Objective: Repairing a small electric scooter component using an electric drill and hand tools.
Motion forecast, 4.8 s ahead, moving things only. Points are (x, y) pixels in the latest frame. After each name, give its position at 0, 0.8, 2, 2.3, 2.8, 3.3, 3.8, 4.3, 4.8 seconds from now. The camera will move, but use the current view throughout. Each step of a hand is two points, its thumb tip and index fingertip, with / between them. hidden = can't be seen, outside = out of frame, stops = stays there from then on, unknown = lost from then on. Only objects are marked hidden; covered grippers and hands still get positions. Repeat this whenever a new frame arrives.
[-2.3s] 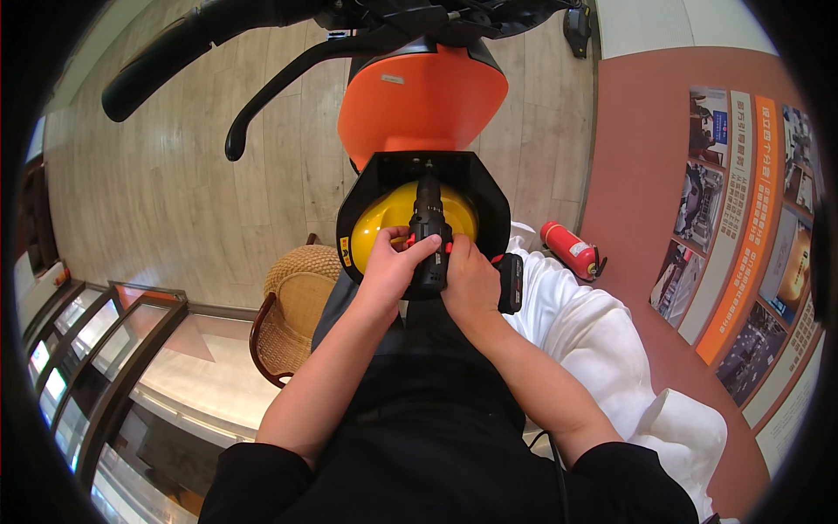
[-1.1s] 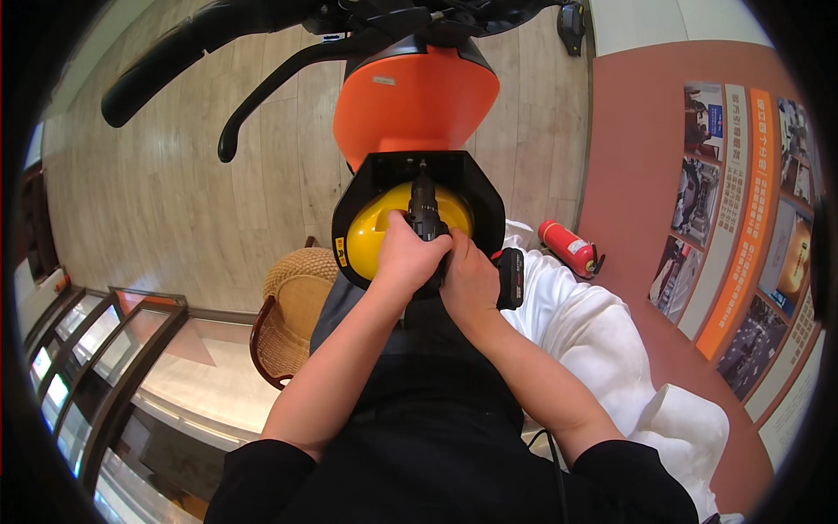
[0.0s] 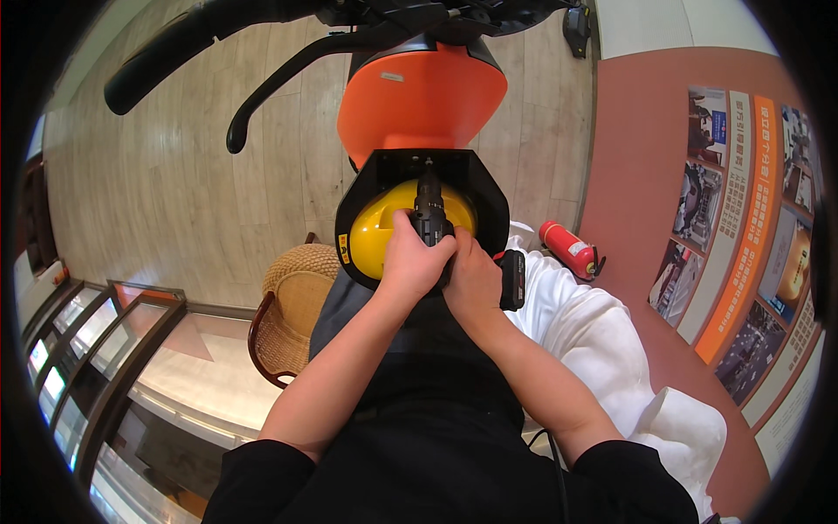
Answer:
left hand: (449, 238)/(412, 217) (449, 238)/(411, 216) (455, 237)/(414, 214) (454, 237)/(415, 214) (447, 216)/(416, 209) (429, 159)/(428, 170) (430, 163)/(432, 168) (425, 162)/(430, 167) (421, 161)/(431, 166)

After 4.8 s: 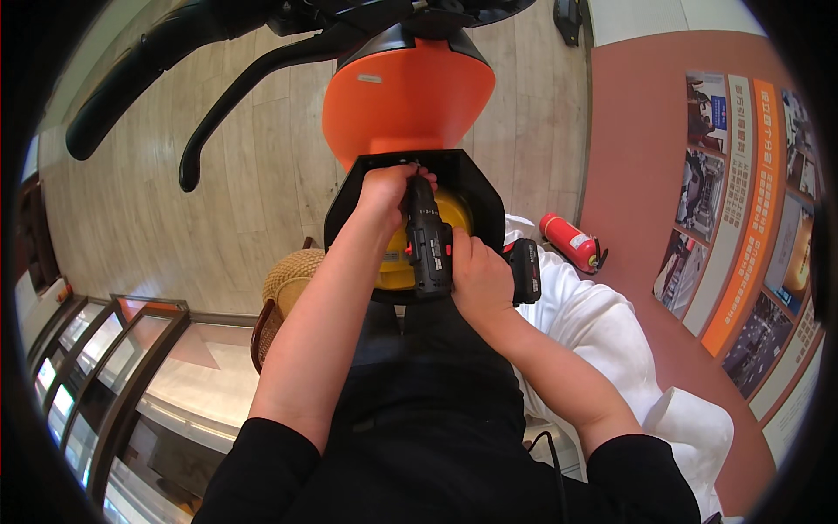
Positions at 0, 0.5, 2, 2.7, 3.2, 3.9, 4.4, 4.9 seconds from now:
left hand: (412, 162)/(422, 167) (416, 161)/(422, 165) (390, 284)/(369, 267) (400, 290)/(378, 266) stops

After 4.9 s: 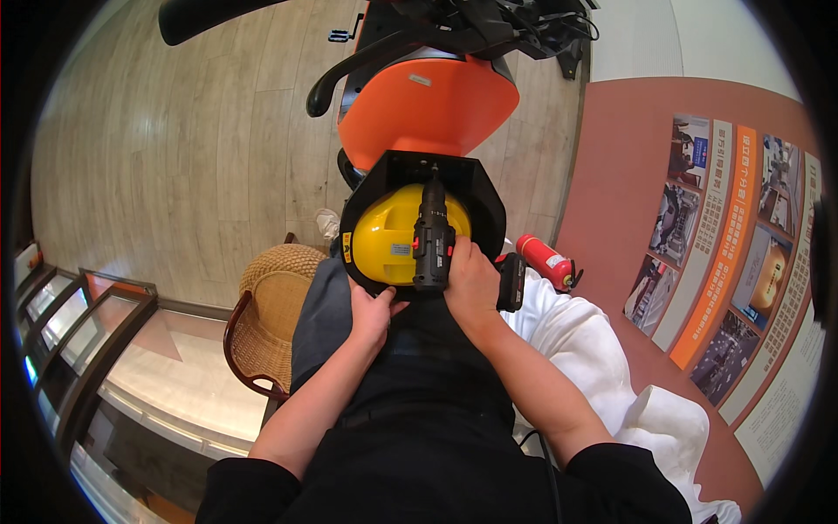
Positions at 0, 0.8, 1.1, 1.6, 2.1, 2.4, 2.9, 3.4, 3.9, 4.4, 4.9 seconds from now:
left hand: (395, 289)/(376, 264) (440, 243)/(422, 241) (438, 243)/(420, 242) (366, 273)/(339, 269) (384, 291)/(363, 269) (382, 289)/(365, 269) (378, 289)/(363, 268) (378, 289)/(364, 269) (381, 290)/(366, 269) (404, 290)/(406, 270) (405, 291)/(408, 271)

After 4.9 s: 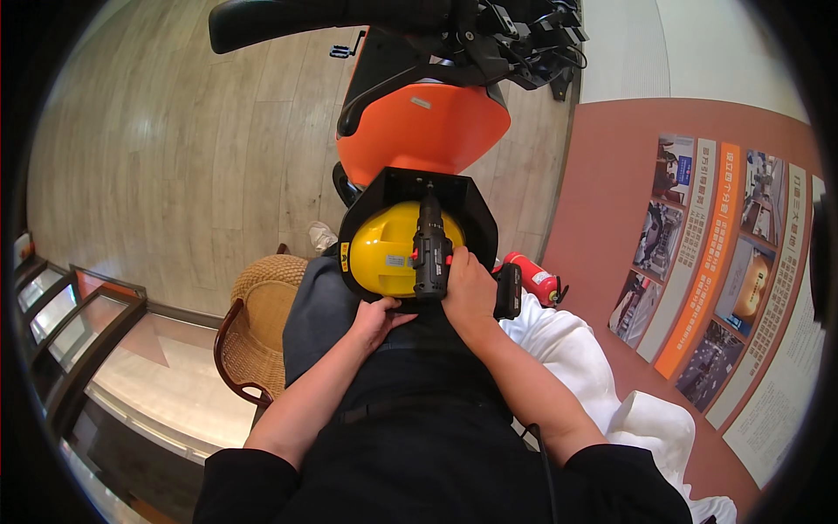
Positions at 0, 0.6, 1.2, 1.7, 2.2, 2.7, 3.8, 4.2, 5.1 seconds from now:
black cordless drill: (431, 254) (432, 256) (433, 255) (433, 254) (433, 254) (432, 254) (431, 258) (429, 258) (509, 278)
left hand: (397, 303)/(400, 284) (397, 302)/(401, 285) (397, 303)/(401, 285) (396, 301)/(400, 284) (396, 302)/(399, 283) (396, 303)/(400, 284) (416, 191)/(404, 199) (421, 182)/(420, 185) (411, 178)/(407, 175)
right hand: (452, 279)/(456, 258) (452, 277)/(457, 251) (454, 280)/(457, 255) (453, 279)/(457, 255) (450, 277)/(456, 252) (451, 279)/(457, 251) (451, 284)/(457, 252) (451, 282)/(456, 254) (507, 299)/(516, 283)

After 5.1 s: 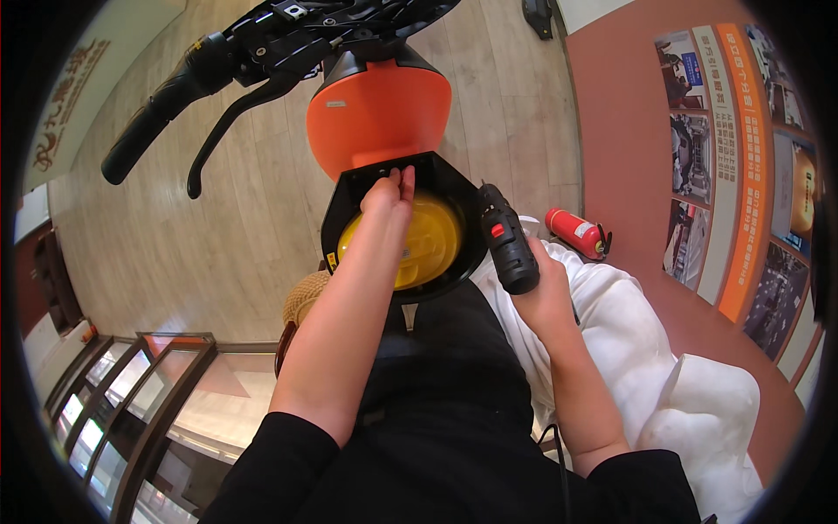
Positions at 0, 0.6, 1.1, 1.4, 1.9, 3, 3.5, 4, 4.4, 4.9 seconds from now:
black cordless drill: (509, 244) (524, 245) (521, 253) (386, 272) (300, 311) (317, 372) (316, 366) (317, 359) (300, 388) (269, 372)
left hand: (392, 168)/(390, 166) (389, 166)/(384, 167) (384, 208)/(388, 212) (352, 307)/(362, 294) (325, 347)/(325, 310) (338, 416)/(354, 354) (354, 398)/(362, 338) (341, 387)/(350, 364) (319, 408)/(342, 392) (292, 382)/(308, 371)
right hand: (511, 268)/(518, 248) (526, 270)/(530, 250) (517, 280)/(526, 255) (397, 329)/(419, 256) (335, 371)/(335, 298) (353, 390)/(333, 367) (391, 329)/(381, 322) (415, 315)/(407, 308) (434, 320)/(440, 315) (439, 368)/(446, 347)

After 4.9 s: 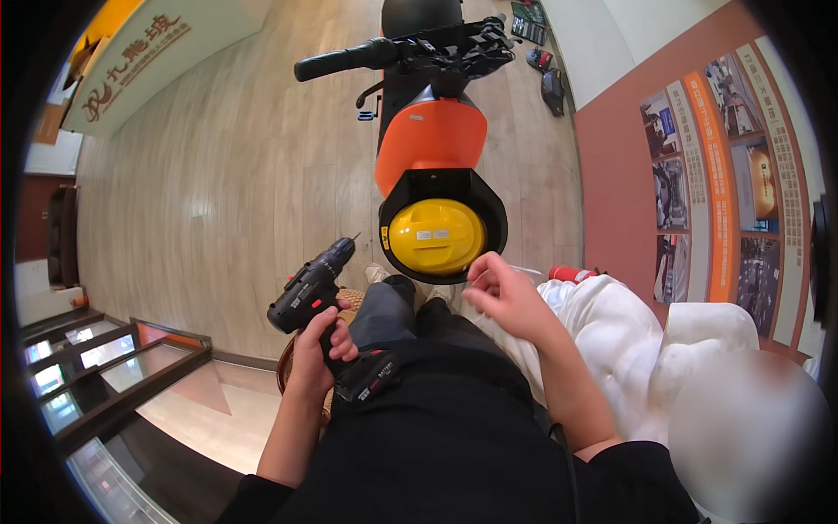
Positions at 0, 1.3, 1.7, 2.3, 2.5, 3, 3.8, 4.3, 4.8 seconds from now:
black cordless drill: (312, 295) (301, 292) (311, 293) (256, 259) (238, 241) (244, 215) (446, 334) (498, 287) (495, 283)
left hand: (331, 307)/(346, 305) (336, 305)/(341, 289) (356, 309)/(355, 283) (289, 270)/(292, 276) (264, 249)/(258, 248) (245, 239)/(223, 195) (350, 291)/(390, 282) (256, 277)/(255, 273) (293, 275)/(289, 272)
right hand: (469, 298)/(476, 281) (430, 322)/(412, 315) (421, 321)/(405, 313) (361, 298)/(363, 285) (297, 281)/(315, 272) (217, 212)/(250, 207) (426, 342)/(454, 345) (498, 286)/(508, 297) (497, 281)/(505, 292)

